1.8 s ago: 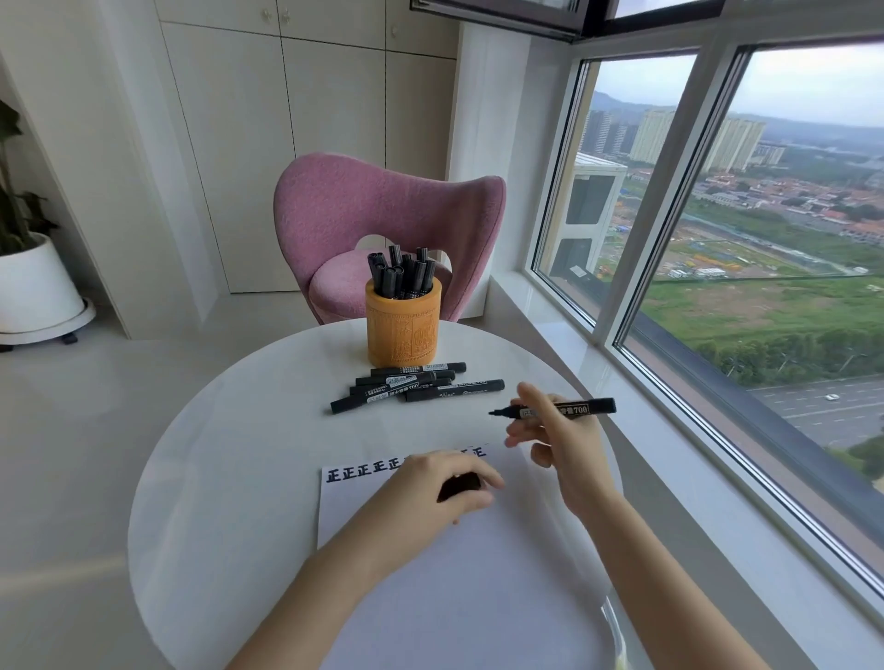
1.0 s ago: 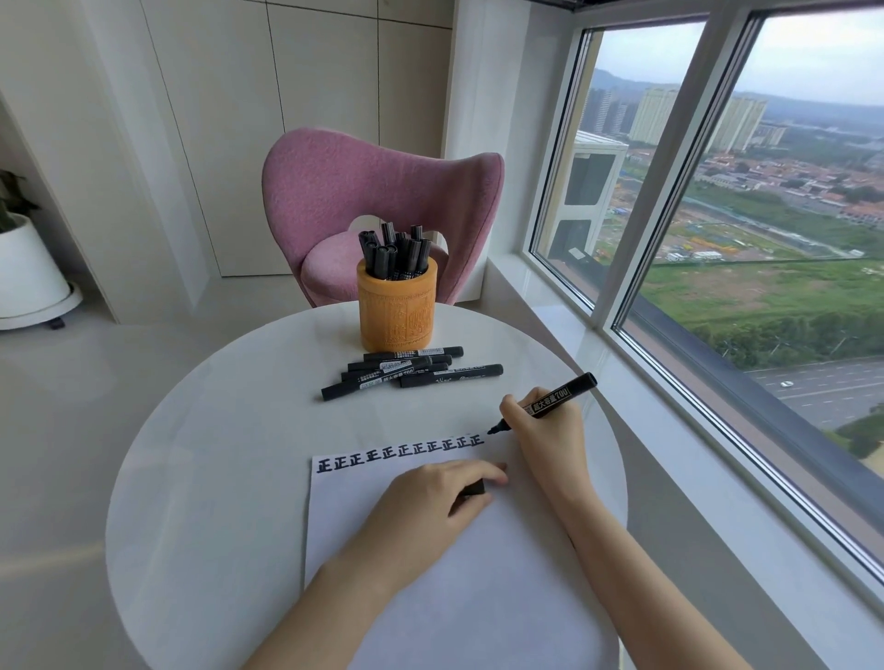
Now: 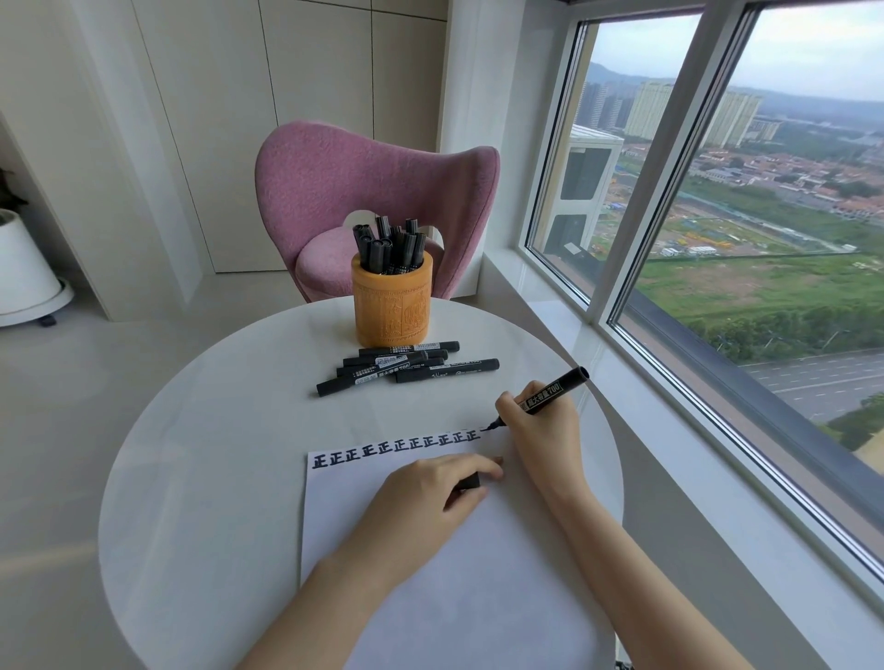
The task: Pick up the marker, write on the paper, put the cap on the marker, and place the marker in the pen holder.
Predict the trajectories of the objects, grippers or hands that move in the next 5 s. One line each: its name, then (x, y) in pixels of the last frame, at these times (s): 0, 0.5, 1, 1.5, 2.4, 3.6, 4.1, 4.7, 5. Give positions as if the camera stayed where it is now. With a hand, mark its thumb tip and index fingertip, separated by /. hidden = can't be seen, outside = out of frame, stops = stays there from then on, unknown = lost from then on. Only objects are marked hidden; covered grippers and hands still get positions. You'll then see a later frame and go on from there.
black marker: (539, 398) (537, 398) (541, 399) (542, 399) (543, 399) (557, 394) (554, 394) (490, 407) (476, 405)
black marker cap: (467, 481) (467, 481) (467, 481) (467, 482) (467, 483) (463, 480) (424, 439) (429, 447) (418, 442)
left hand: (484, 484)/(505, 472) (483, 483)/(506, 473) (485, 482)/(505, 473) (483, 482)/(506, 471) (484, 485)/(508, 474) (492, 485)/(512, 473) (449, 430)/(450, 426) (452, 446)/(438, 438) (440, 437)/(430, 441)
right hand: (506, 401)/(526, 415) (503, 402)/(519, 417) (507, 405)/(523, 415) (506, 402)/(522, 416) (505, 406)/(520, 418) (512, 394)/(532, 409) (518, 372)/(521, 401) (464, 393)/(493, 424) (454, 403)/(487, 424)

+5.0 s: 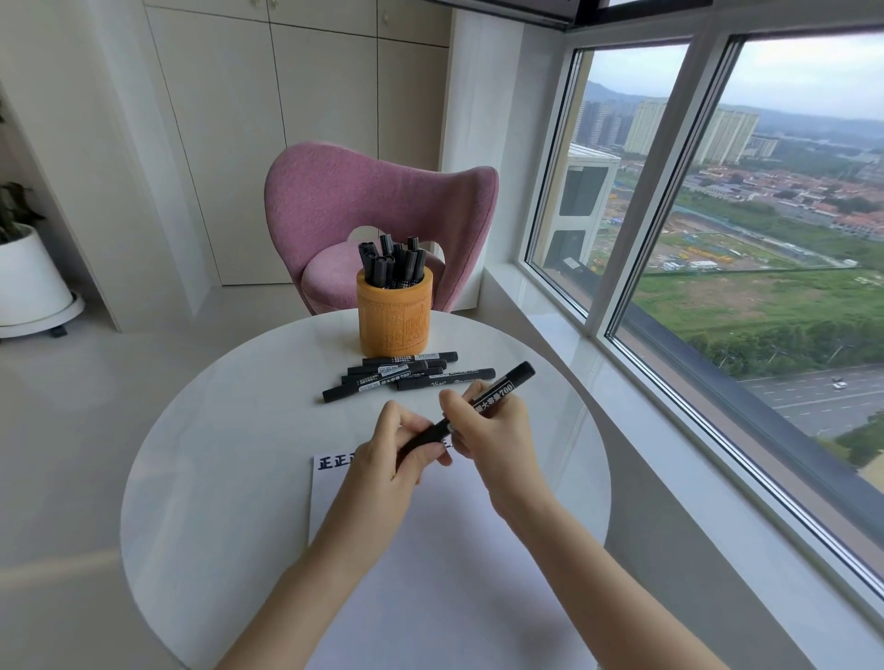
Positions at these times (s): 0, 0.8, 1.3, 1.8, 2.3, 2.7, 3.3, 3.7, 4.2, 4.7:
black marker: (471, 409) (400, 385) (434, 297) (423, 239) (402, 259) (399, 260) (400, 264) (401, 265) (400, 264) (410, 264)
black marker: (367, 383) (367, 383) (367, 383) (365, 377) (380, 386) (386, 383) (388, 385) (390, 384) (391, 389) (387, 392)
black marker cap: (417, 443) (366, 397) hidden hidden hidden hidden hidden hidden hidden hidden
left hand: (438, 439)/(428, 441) (388, 388)/(390, 398) (364, 382)/(370, 383) (354, 391)/(354, 370) (355, 395)/(358, 384) (361, 397)/(364, 386) (363, 399)/(365, 388) (366, 397)/(367, 387) (368, 401)/(370, 389) (376, 266)/(368, 243)
right hand: (451, 407)/(481, 427) (405, 397)/(413, 370) (428, 289)/(445, 274) (426, 241)/(444, 204) (414, 260)/(406, 230) (394, 259)/(401, 232) (405, 262)/(408, 241) (404, 261)/(409, 243) (403, 261)/(407, 238) (414, 262)/(420, 239)

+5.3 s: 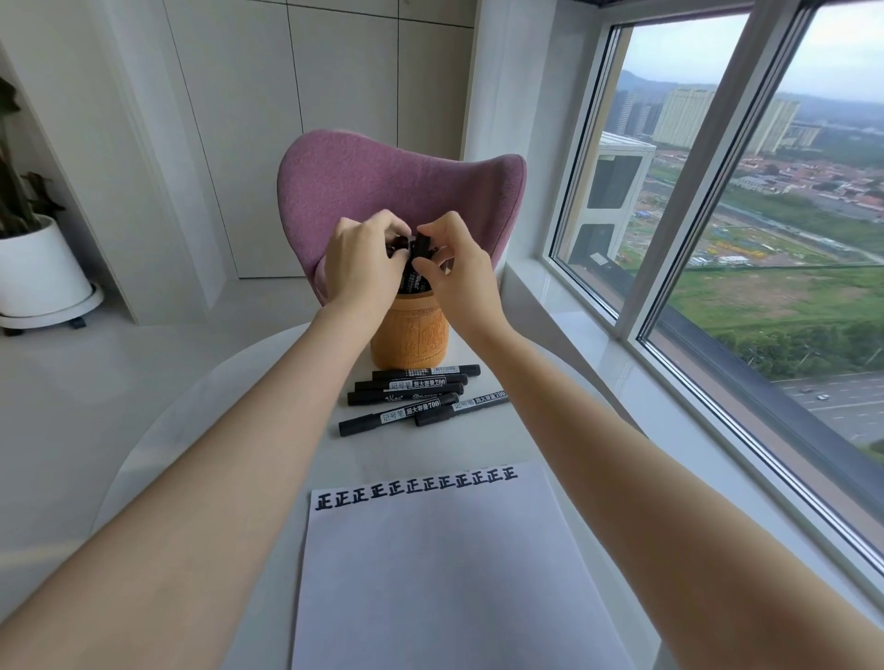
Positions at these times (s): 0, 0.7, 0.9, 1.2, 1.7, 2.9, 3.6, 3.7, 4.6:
black marker: (464, 407) (464, 407) (464, 407) (464, 407) (464, 407) (485, 409) (517, 447) (523, 450) (594, 440)
black marker cap: hidden hidden hidden hidden hidden (432, 421) (455, 484) (459, 482) hidden
left hand: (402, 245)/(407, 222) (416, 251)/(429, 234) (408, 248)/(424, 232) (418, 244)/(417, 232) (406, 241)/(418, 230) (452, 419)/(448, 402) (499, 461)/(501, 485) (512, 466)/(501, 480) (547, 525)/(541, 473)
right hand: (420, 265)/(420, 240) (435, 267)/(446, 245) (436, 265)/(444, 241) (437, 261)/(446, 241) (432, 271)/(416, 248) (483, 404)/(488, 409) (481, 428)/(515, 457) (487, 425)/(523, 456) (551, 430)/(557, 460)

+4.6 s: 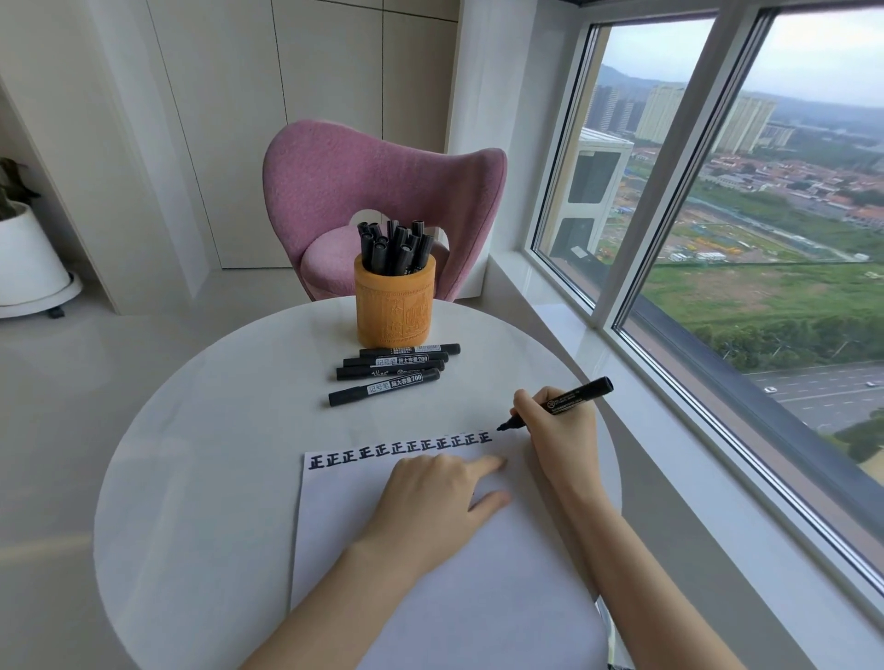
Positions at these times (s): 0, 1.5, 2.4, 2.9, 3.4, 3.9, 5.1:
black marker cap: hidden (471, 489) (472, 488) (471, 488) (471, 488) (471, 487) (452, 456)
left hand: (515, 477)/(512, 435) (511, 477)/(509, 437) (512, 477)/(508, 437) (511, 475)/(508, 437) (512, 478)/(507, 439) (512, 478)/(507, 438) (471, 452)/(484, 442)
right hand: (521, 397)/(525, 423) (517, 408)/(522, 429) (521, 408)/(530, 430) (514, 409)/(521, 430) (518, 411)/(525, 430) (519, 414)/(533, 434) (520, 371)/(558, 402)

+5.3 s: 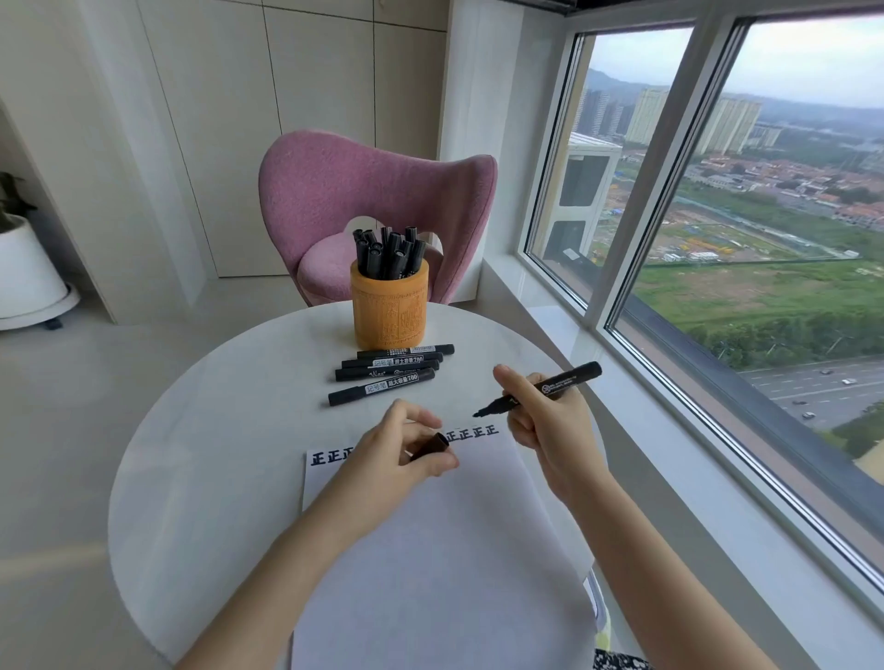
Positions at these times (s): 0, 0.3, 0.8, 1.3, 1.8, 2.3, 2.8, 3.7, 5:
black marker: (540, 390) (503, 399) (460, 407) (395, 369) (445, 260) (424, 236) (406, 253) hidden hidden
black marker: (381, 387) (381, 387) (381, 387) (381, 387) (381, 387) (381, 387) (381, 387) (370, 381) (395, 401)
black marker cap: (431, 446) (425, 446) (407, 440) (353, 382) (419, 292) hidden hidden hidden hidden
black marker cap: hidden hidden hidden hidden hidden hidden hidden (333, 394) (362, 429)
white paper with writing: (438, 554) (438, 554) (438, 554) (438, 554) (438, 554) (438, 554) (438, 554) (439, 540) (453, 521)
left hand: (455, 452)/(441, 428) (449, 454)/(433, 434) (439, 442)/(427, 436) (384, 368)/(381, 379) (378, 330)/(384, 324) (369, 298)/(362, 258) (356, 306)/(361, 277) (346, 397)/(347, 386) (380, 421)/(382, 430)
right hand: (495, 370)/(542, 399) (460, 391)/(495, 412) (423, 401)/(458, 424) (413, 383)/(416, 361) (439, 250)/(449, 255) (425, 238)/(445, 201) (408, 269)/(400, 234) (396, 501)/(404, 463) (372, 403)/(384, 417)

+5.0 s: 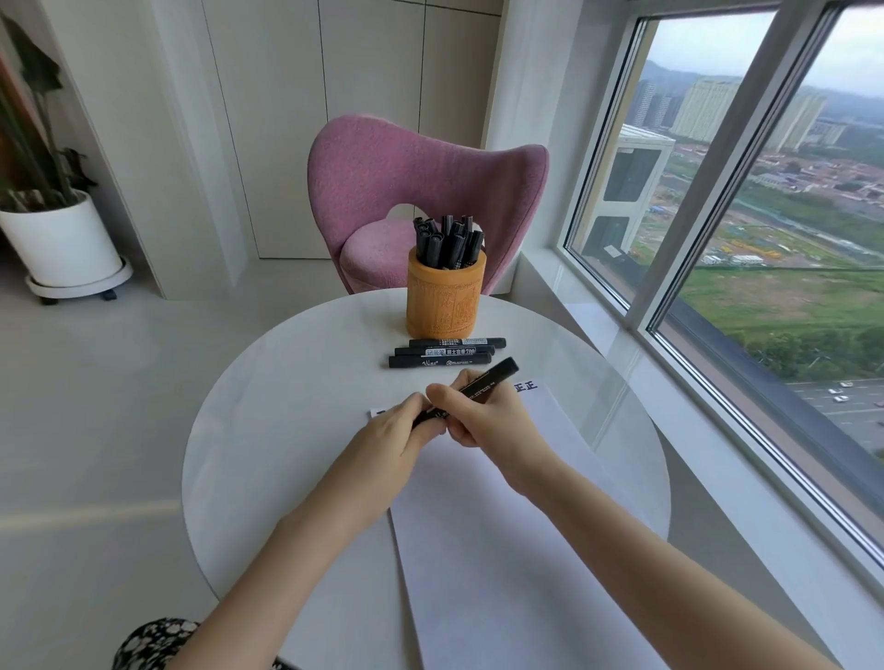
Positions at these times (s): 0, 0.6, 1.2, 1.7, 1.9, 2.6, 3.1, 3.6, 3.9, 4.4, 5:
black marker: (466, 392) (445, 398) (460, 363) (433, 396) stops
black marker cap: (423, 417) (387, 425) (352, 432) (367, 460) stops
left hand: (441, 411)/(441, 420) (431, 421)/(425, 445) (373, 434)/(377, 424) (385, 474)/(397, 452) stops
right hand: (434, 392)/(447, 407) (407, 402)/(433, 422) (431, 346)/(430, 364) (413, 391)/(427, 406) (412, 392)/(426, 406) stops

